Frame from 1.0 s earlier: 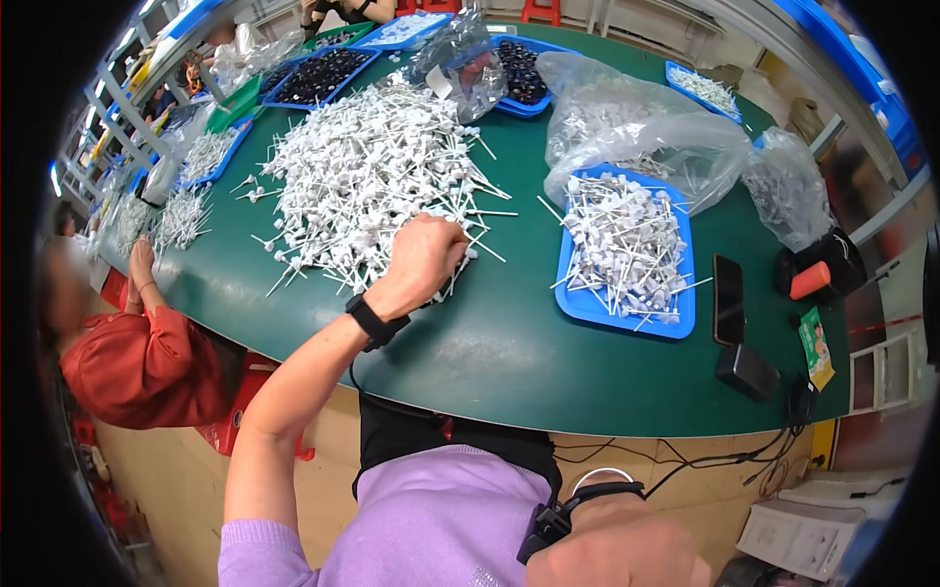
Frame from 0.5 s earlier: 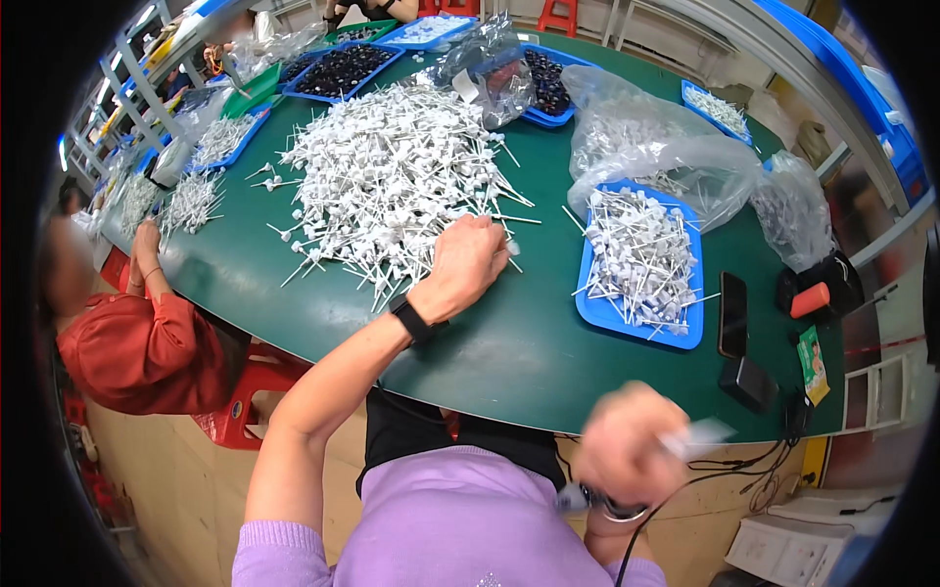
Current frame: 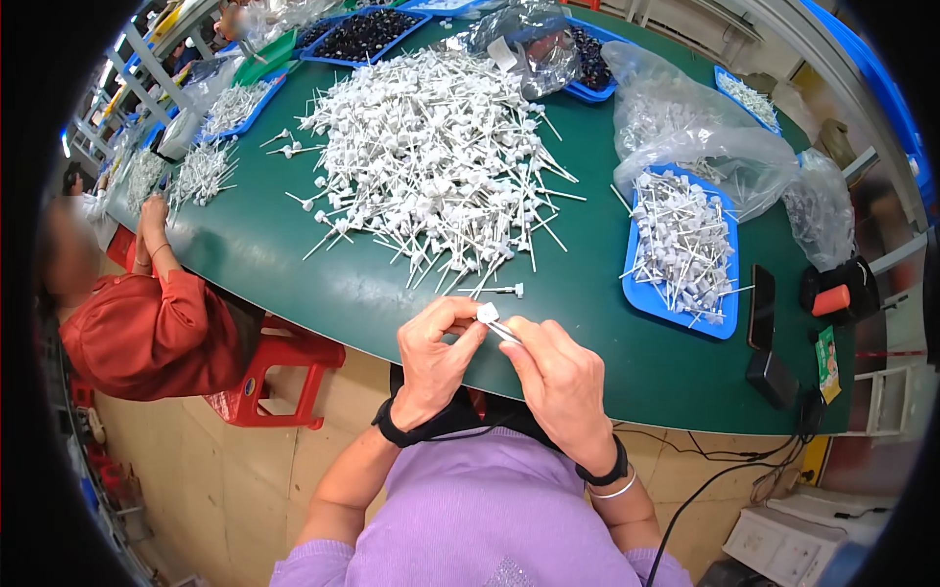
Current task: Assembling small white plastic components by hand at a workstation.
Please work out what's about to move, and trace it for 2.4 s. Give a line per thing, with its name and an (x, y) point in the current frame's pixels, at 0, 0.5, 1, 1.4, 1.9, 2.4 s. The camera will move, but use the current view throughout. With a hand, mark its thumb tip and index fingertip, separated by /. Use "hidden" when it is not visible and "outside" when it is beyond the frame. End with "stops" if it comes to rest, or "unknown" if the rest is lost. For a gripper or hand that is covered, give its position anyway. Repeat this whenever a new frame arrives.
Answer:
white plastic pump part with thin tube: (492, 318) (490, 330) stops
left hand: (482, 321)/(483, 307) (482, 346)/(486, 322) stops

